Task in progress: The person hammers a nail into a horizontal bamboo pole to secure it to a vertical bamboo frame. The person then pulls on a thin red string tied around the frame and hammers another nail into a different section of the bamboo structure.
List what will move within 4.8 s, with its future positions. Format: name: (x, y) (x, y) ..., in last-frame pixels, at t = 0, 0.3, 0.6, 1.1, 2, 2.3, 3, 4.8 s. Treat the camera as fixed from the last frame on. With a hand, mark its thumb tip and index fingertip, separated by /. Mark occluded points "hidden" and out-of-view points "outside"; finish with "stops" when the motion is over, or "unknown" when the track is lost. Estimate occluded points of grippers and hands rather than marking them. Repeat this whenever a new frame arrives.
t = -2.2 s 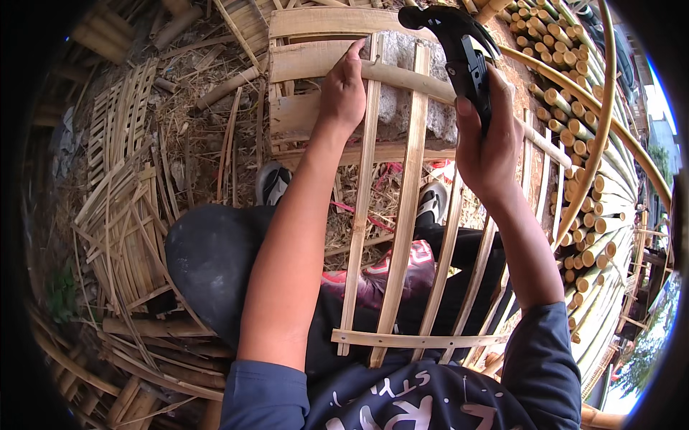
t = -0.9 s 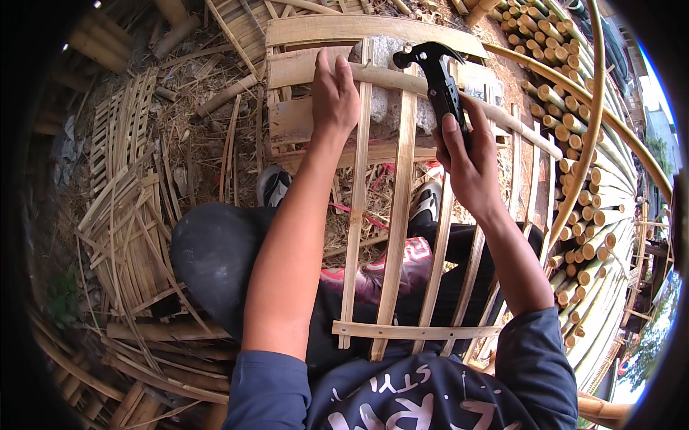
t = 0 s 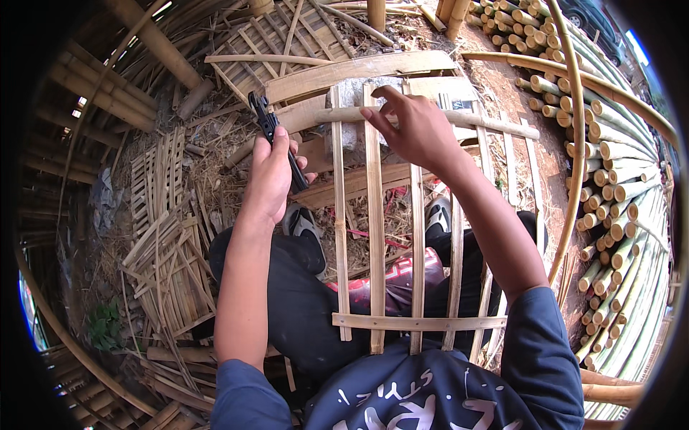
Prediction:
black multitool claw hammer: (273, 134) (303, 109) (310, 101) (309, 97) (320, 99) (314, 98) (296, 101) (406, 82)
slatted bamboo frame: (418, 220) (416, 213) (414, 205) (404, 192) (410, 192) (409, 191) (404, 193) (402, 215)
left hand: (284, 127)/(290, 134) (308, 126)/(303, 123) (311, 114)/(302, 112) (312, 111)/(302, 115) (320, 116)/(310, 109) (318, 118)/(307, 110) (308, 119)/(296, 110) (323, 125)/(314, 108)
right hand: (365, 114)/(380, 97) (363, 95)/(372, 77) (364, 94)/(369, 79) (345, 101)/(364, 77) (346, 115)/(368, 78) (343, 116)/(365, 77) (341, 117)/(361, 79) (398, 103)/(399, 110)

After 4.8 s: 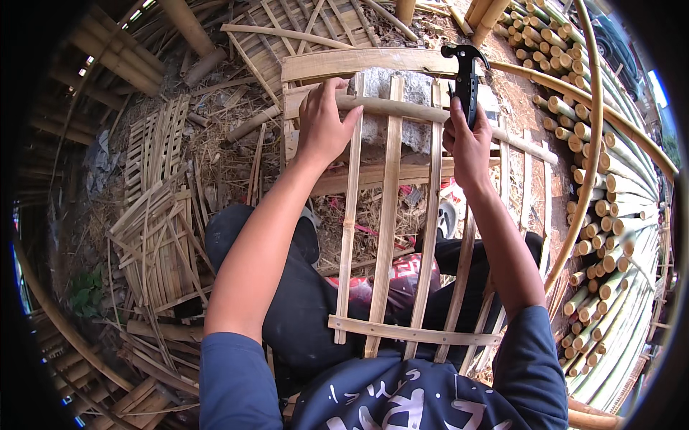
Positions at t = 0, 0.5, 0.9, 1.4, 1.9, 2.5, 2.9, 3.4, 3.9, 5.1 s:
black multitool claw hammer: (466, 80) (457, 87) (438, 86) (386, 82) (368, 74) (364, 79) (355, 86) (346, 96) (347, 104) (376, 77)
slatted bamboo frame: (431, 226) (434, 215) (421, 212) (411, 206) (403, 202) stops
left hand: (356, 108)/(348, 85) (364, 92)/(359, 90) (354, 93)/(350, 94) (345, 93)/(340, 94) (342, 97)/(337, 97) (343, 96)/(334, 94) (340, 96)/(333, 94) (339, 99)/(333, 98) (339, 99)/(333, 98) (345, 93)/(338, 98)
right hand: (453, 101)/(450, 108) (448, 106)/(445, 114) (430, 106)/(428, 114) (388, 107)/(395, 82) (370, 104)/(366, 71) (374, 101)/(374, 68) (373, 105)/(369, 73) (365, 108)/(357, 74) (365, 115)/(359, 79) (375, 104)/(381, 78)

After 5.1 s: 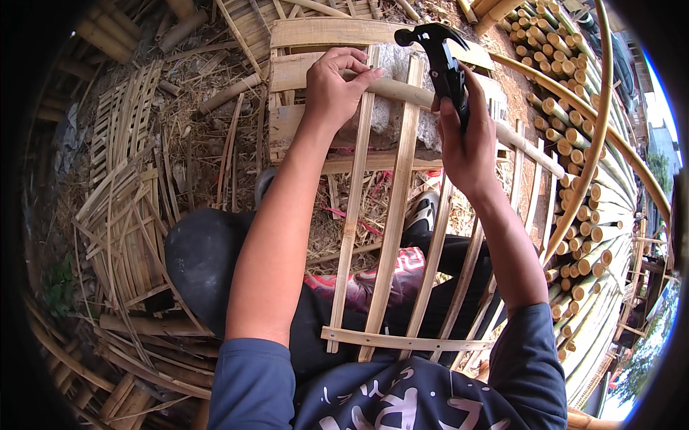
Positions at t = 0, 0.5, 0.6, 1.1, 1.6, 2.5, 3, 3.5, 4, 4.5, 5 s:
black multitool claw hammer: (445, 64) (441, 59) (398, 74) (378, 80) (396, 60) (401, 76) (376, 86) (429, 82) (437, 89) (444, 95) (447, 97)
slatted bamboo frame: (437, 228) (427, 225) (425, 225) (415, 225) (420, 222) (418, 227) (416, 226) (424, 229) (434, 226) (440, 221) (446, 224)
left hand: (380, 73)/(366, 77) (374, 78)/(361, 80) (370, 80)/(358, 81) (359, 80)/(348, 83) (363, 75)/(352, 79) (369, 81)/(357, 86) (363, 81)/(354, 86) (376, 84)/(361, 69) (375, 74)/(364, 73) (382, 70)/(369, 71) (405, 82)/(373, 45)
right hand: (437, 102)/(450, 67) (428, 104)/(442, 58) (418, 108)/(425, 58) (402, 115)/(404, 64) (405, 106)/(398, 62) (408, 117)/(408, 72) (403, 117)/(393, 71) (432, 115)/(446, 71) (438, 122)/(450, 81) (442, 126)/(454, 88) (445, 128)/(458, 88)

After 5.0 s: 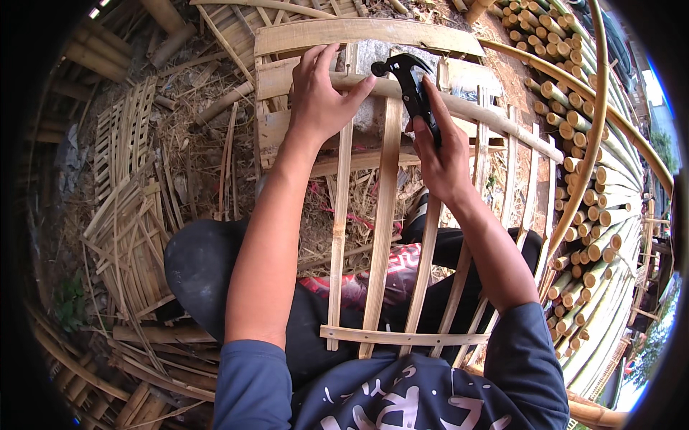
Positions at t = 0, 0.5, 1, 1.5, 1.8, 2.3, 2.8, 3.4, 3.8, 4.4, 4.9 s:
black multitool claw hammer: (415, 90) (394, 82) (366, 57) (364, 67) (360, 68) (361, 66) (347, 63) (366, 60) (383, 72) (397, 80) (410, 96)
slatted bamboo frame: (428, 224) (417, 218) (402, 205) (409, 208) (405, 208) (406, 209) (404, 207) (395, 211) (395, 214) (395, 218) (387, 240)
left hand: (372, 80)/(337, 47) (378, 95)/(318, 45) (365, 86)/(284, 59) (360, 86)/(299, 79) (357, 83)/(343, 84) (355, 84)/(341, 93) (355, 84)/(338, 97) (347, 90)/(331, 108) (348, 91)/(332, 110) (329, 94)/(319, 89) (299, 112)/(307, 101)
right hand: (416, 123)/(426, 80) (406, 119)/(407, 65) (382, 91)/(374, 40) (384, 97)/(373, 48) (378, 98)/(367, 50) (381, 99)/(368, 51) (376, 89)/(357, 44) (379, 92)/(378, 48) (389, 105)/(392, 64) (408, 113)/(409, 68) (418, 132)/(423, 85)

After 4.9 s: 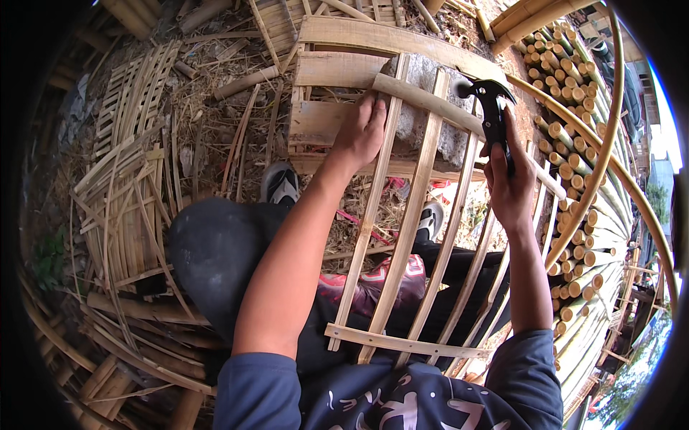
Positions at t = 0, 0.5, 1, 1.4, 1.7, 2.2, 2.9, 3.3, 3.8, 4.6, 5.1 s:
black multitool claw hammer: (493, 116) (497, 129) (507, 117) (500, 122) (494, 123) (395, 89) (355, 103) (365, 92) (412, 72) (392, 80) (395, 77)
slatted bamboo frame: (448, 234) (446, 245) (451, 257) (433, 255) (431, 258) (402, 254) (366, 255) (358, 253) (364, 251) (359, 247) (365, 243)
left hand: (384, 100)/(385, 92) (376, 100)/(377, 111) (366, 105)/(362, 110) (311, 87)/(317, 92) (335, 117)/(333, 110) (333, 101)/(338, 99) (320, 117)/(325, 112) (318, 113)/(326, 106) (320, 118)/(327, 110) (316, 117)/(329, 99) (323, 110)/(334, 81)
right hand: (493, 147)/(504, 111) (497, 160)/(510, 123) (499, 161)/(485, 136) (494, 160)/(483, 135) (481, 156)/(475, 135) (388, 127)/(380, 107) (352, 134)/(355, 118) (365, 128)/(368, 107) (402, 116)/(417, 90) (390, 119)/(394, 96) (391, 118)/(399, 92)

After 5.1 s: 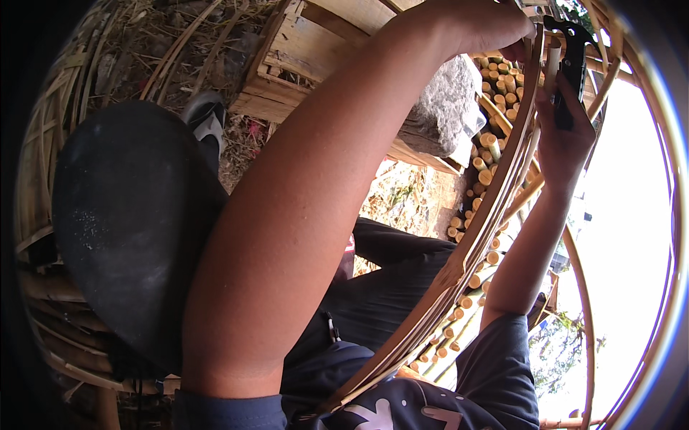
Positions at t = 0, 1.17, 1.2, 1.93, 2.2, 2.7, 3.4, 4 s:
black multitool claw hammer: (572, 64) (588, 68) (590, 71) (582, 65) (576, 61) (535, 45) (505, 44) (506, 46)
slatted bamboo frame: (488, 236) (506, 230) (507, 231) (493, 233) (488, 231) (470, 217) (460, 204) (461, 206)
left hand: (537, 32)/(533, 12) (570, 21)/(569, 38) (569, 22)/(565, 36) (565, 40)/(543, 38) (542, 9)/(517, 3) (512, 9)/(474, 18) (484, 28)/(462, 19) (479, 24)/(440, 7)
right hand: (533, 87)/(547, 70) (545, 85)/(558, 71) (545, 85)/(559, 71) (535, 83)/(551, 68) (527, 80)/(544, 63) (498, 67)/(511, 52) (476, 69)/(485, 55) (477, 67)/(487, 53)

